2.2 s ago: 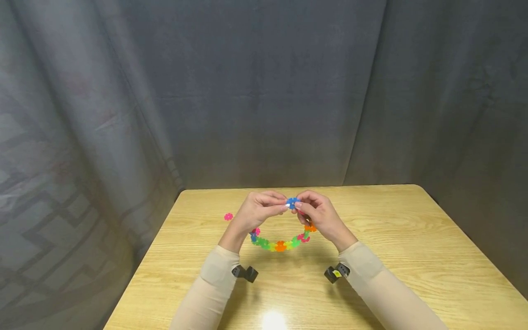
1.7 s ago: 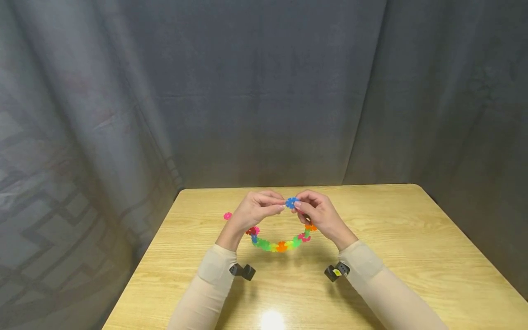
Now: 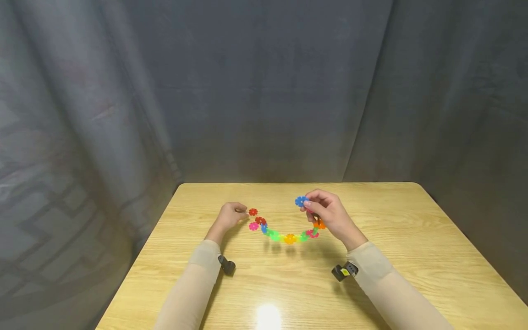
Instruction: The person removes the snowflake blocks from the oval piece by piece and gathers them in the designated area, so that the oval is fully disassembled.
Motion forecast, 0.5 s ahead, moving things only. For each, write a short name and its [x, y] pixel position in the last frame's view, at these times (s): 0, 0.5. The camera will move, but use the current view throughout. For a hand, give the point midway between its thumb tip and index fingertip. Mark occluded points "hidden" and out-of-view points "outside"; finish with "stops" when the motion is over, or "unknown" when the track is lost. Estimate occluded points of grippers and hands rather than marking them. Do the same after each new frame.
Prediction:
left hand: [250, 213] [253, 201]

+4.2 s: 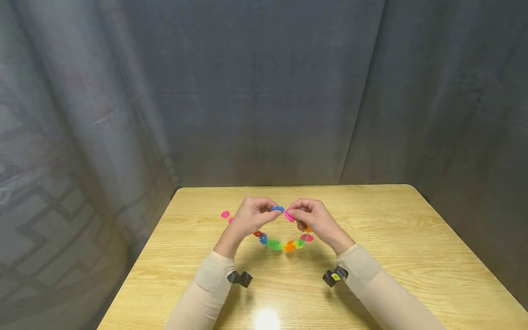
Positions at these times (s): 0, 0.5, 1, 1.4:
blue snowflake block: [278, 209] [267, 202] [250, 203] [247, 227]
left hand: [284, 215] [272, 206] [255, 205] [251, 223]

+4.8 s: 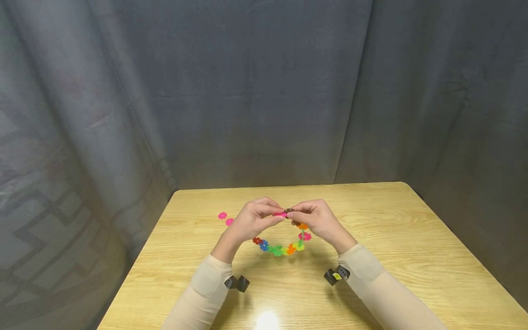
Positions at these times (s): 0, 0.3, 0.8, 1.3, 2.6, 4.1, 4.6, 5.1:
curved chain of colorful snowflake blocks: [291, 248] [291, 250] [296, 253] [295, 249] [302, 249] [304, 240] [310, 240] [309, 242]
pink snowflake block: [280, 214] [280, 215] [275, 209] [266, 209] [270, 238] stops
left hand: [286, 219] [286, 220] [283, 219] [275, 210] [269, 228] [283, 209] [283, 208] [287, 214]

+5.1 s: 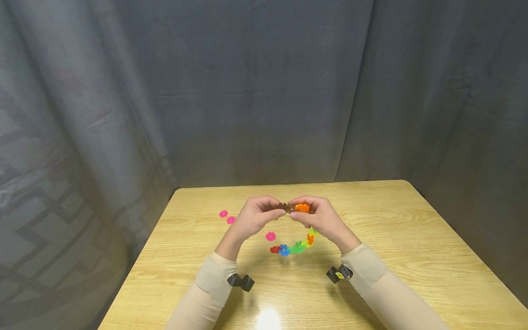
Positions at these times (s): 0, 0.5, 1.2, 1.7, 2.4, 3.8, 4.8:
curved chain of colorful snowflake blocks: [310, 240] [310, 239] [310, 239] [310, 240] [308, 238] [309, 241] [309, 229]
brown snowflake block: [284, 207] [283, 209] [280, 210] [275, 204] [263, 226] hidden [266, 227]
left hand: [288, 213] [287, 215] [286, 218] [281, 205] [268, 223] [295, 212] [285, 200]

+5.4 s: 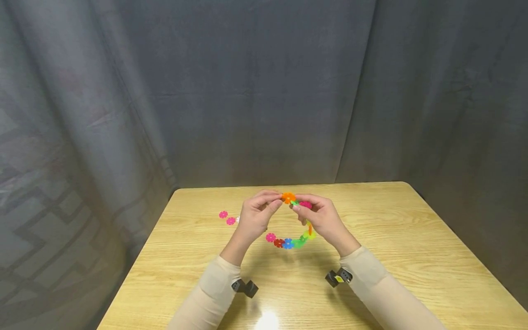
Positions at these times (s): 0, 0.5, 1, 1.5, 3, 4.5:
left hand: [285, 203] [288, 204] [289, 208] stops

